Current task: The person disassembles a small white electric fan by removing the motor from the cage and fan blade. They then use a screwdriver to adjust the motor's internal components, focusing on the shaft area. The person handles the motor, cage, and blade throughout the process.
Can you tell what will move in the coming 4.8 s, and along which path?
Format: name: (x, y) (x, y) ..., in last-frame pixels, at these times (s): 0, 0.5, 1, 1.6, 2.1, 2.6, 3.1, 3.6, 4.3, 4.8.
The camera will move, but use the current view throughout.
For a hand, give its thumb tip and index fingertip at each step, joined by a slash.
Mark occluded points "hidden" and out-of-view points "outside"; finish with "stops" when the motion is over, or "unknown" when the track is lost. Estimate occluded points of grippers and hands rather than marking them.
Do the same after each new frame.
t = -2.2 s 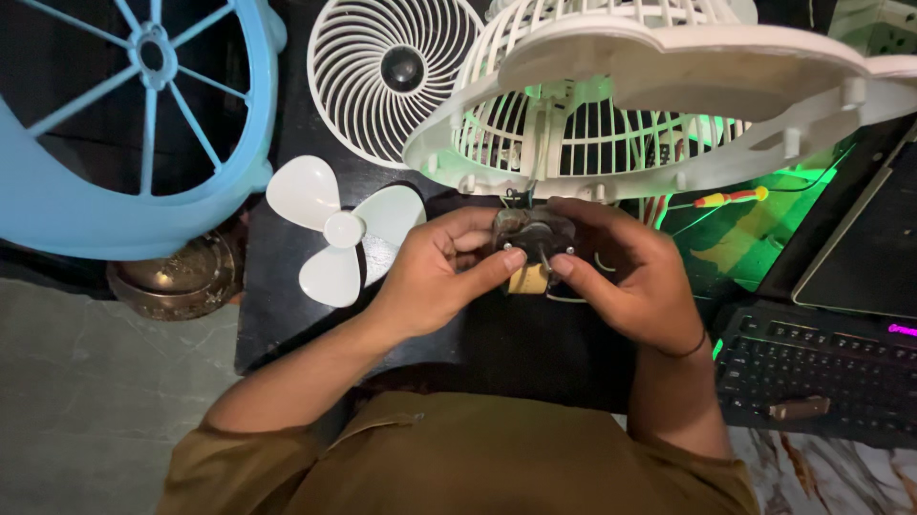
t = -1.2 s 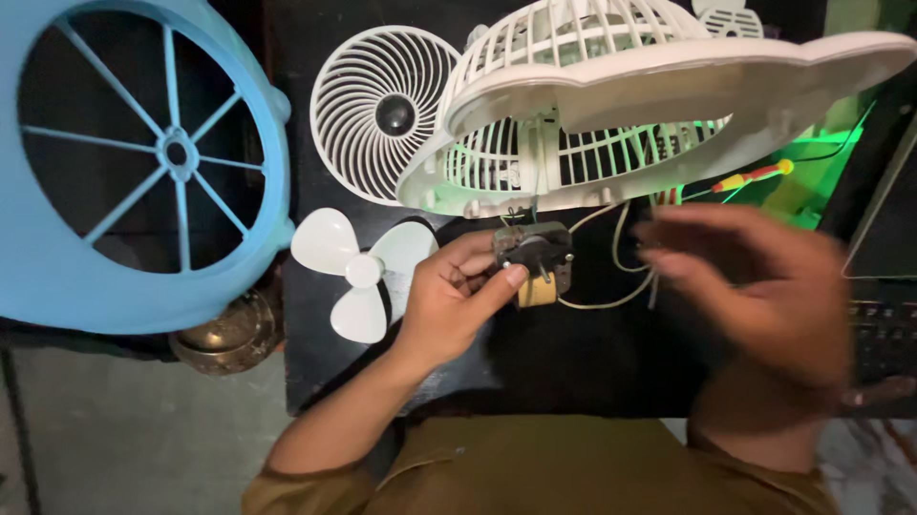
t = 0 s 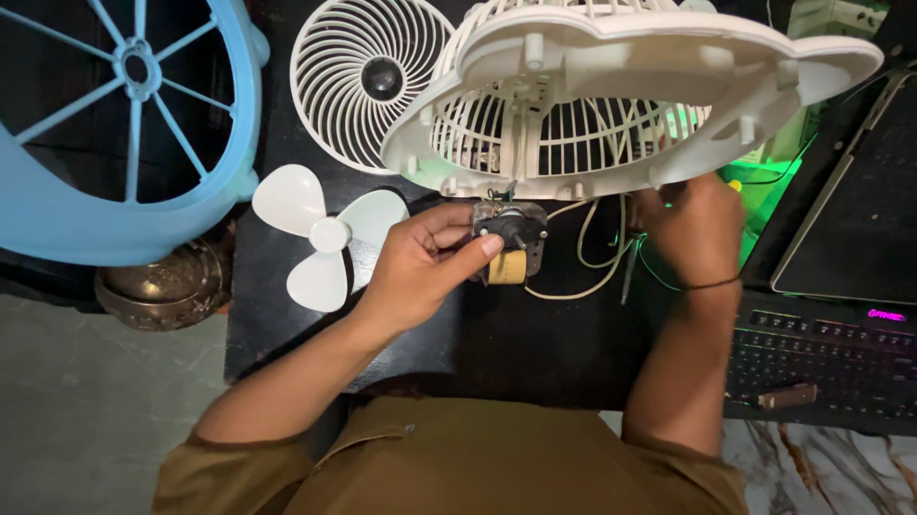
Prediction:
American flag pattern screwdriver: (636, 240) (671, 221) (828, 300) (710, 283) (656, 254) (659, 263) (657, 264) (656, 281) (659, 286) (659, 290)
left hand: (490, 244)/(501, 219) (490, 240)/(500, 214) (490, 232)/(498, 213) (492, 226)/(500, 210) (490, 224)/(497, 219) (487, 223)/(492, 214) (489, 227)/(496, 218) stops
right hand: (642, 181)/(664, 166) (695, 171)/(748, 125) (843, 326)/outside (712, 297)/(846, 360) (659, 279)/(857, 284) (642, 262)/(830, 270) (648, 274)/(826, 259) (650, 298)/(802, 263) (688, 327)/(793, 249) (668, 329)/(793, 288)

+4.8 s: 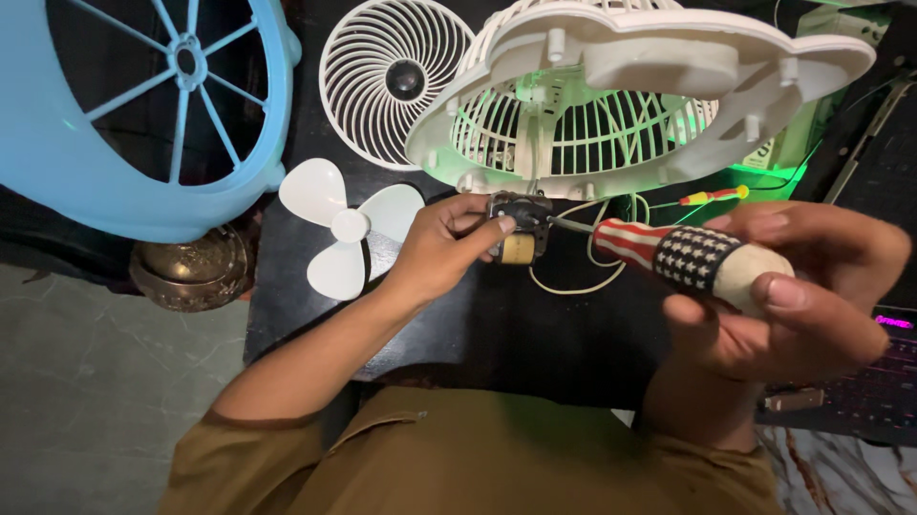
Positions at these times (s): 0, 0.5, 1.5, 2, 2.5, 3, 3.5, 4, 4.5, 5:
American flag pattern screwdriver: (668, 252) (665, 250) (665, 252) (660, 249) (664, 244) (666, 248) (665, 249) (660, 250) (660, 254) (649, 259)
right hand: (674, 304)/(792, 264) (655, 315)/(771, 272) (666, 309)/(772, 266) (665, 301)/(778, 261) (684, 306)/(778, 266) (700, 304)/(772, 265) (701, 301)/(764, 265) (673, 305)/(760, 264) (682, 318)/(776, 259) (676, 330)/(764, 264)

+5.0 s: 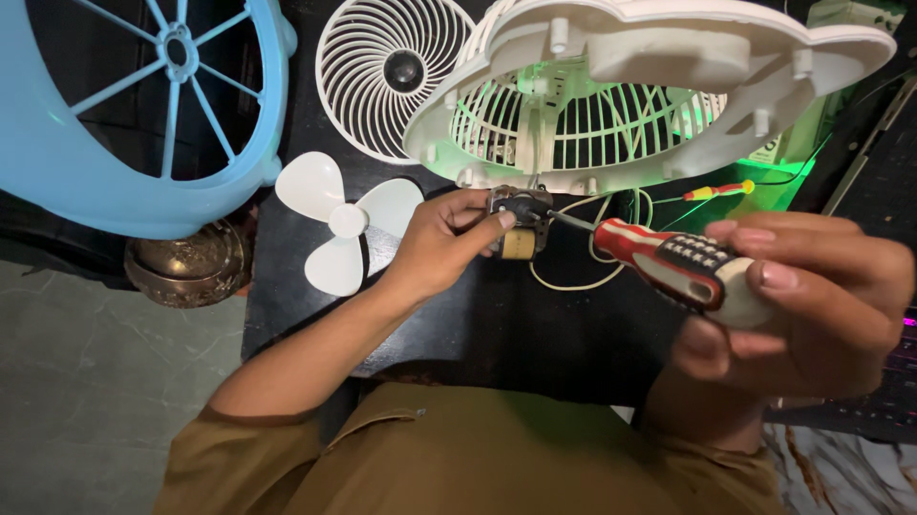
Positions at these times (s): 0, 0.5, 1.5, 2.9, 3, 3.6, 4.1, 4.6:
American flag pattern screwdriver: (656, 257) (667, 248) (643, 255) (640, 251) (636, 256) (619, 278) (613, 275) (610, 277)
right hand: (684, 331)/(777, 263) (759, 270)/(811, 175) (691, 293)/(811, 224) (649, 303)/(773, 249) (645, 312)/(759, 267) (654, 343)/(743, 289) (633, 336)/(729, 318) (645, 348)/(713, 307)

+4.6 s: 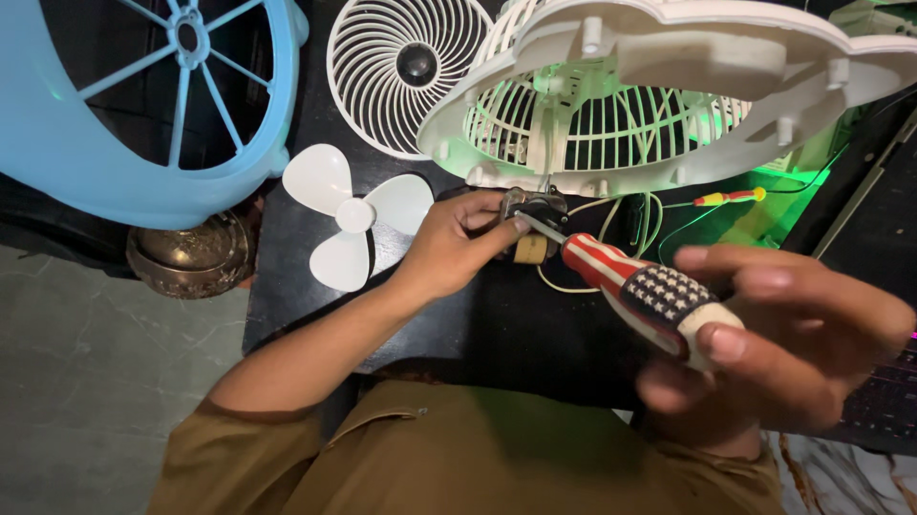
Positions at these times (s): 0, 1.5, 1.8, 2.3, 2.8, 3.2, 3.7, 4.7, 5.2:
right hand: (660, 357)/(734, 319) (637, 317)/(723, 286) (682, 314)/(739, 305) (654, 338)/(724, 315) (639, 333)/(708, 298) (641, 325)/(734, 306) (650, 351)/(719, 330) (629, 333)/(716, 311) (656, 316)/(704, 306)

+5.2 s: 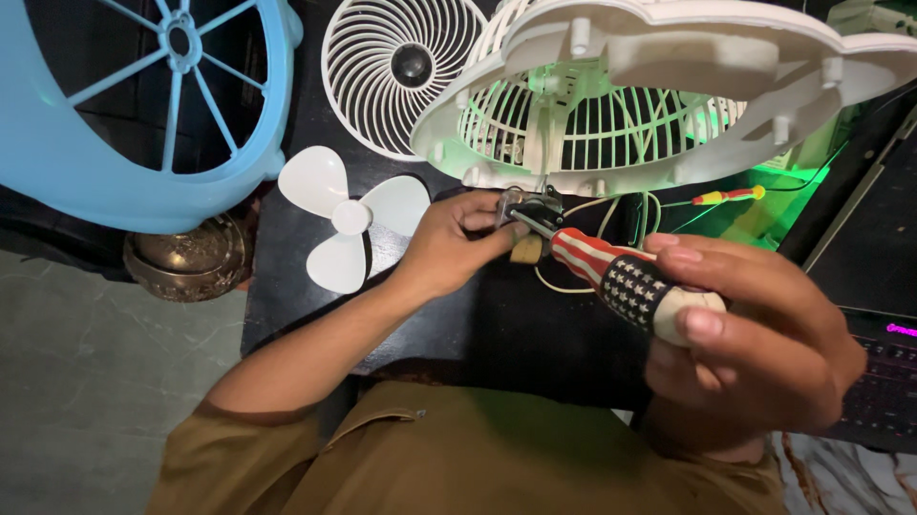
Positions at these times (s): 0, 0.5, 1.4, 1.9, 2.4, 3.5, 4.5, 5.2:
right hand: (652, 311)/(700, 301) (640, 323)/(719, 276) (640, 317)/(715, 282) (612, 303)/(728, 268) (627, 287)/(701, 270) (622, 311)/(712, 286) (625, 312)/(714, 281) (631, 326)/(704, 285)

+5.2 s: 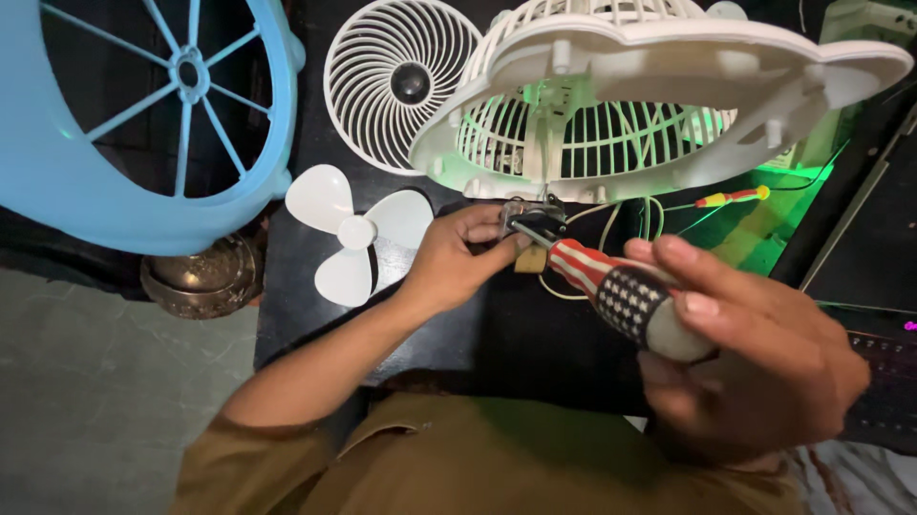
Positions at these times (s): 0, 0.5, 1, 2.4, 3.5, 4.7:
American flag pattern screwdriver: (608, 285) (603, 278) (602, 276) (612, 273) (676, 262) (663, 258)
left hand: (520, 243)/(526, 216) (518, 242)/(524, 215) (519, 241)/(523, 210) (519, 240)/(521, 209) (510, 226)/(515, 208) (509, 226)/(514, 208)
right hand: (624, 330)/(688, 286) (618, 318)/(689, 295) (614, 325)/(708, 295) (615, 331)/(712, 281) (700, 298)/(810, 281) (672, 308)/(754, 244)

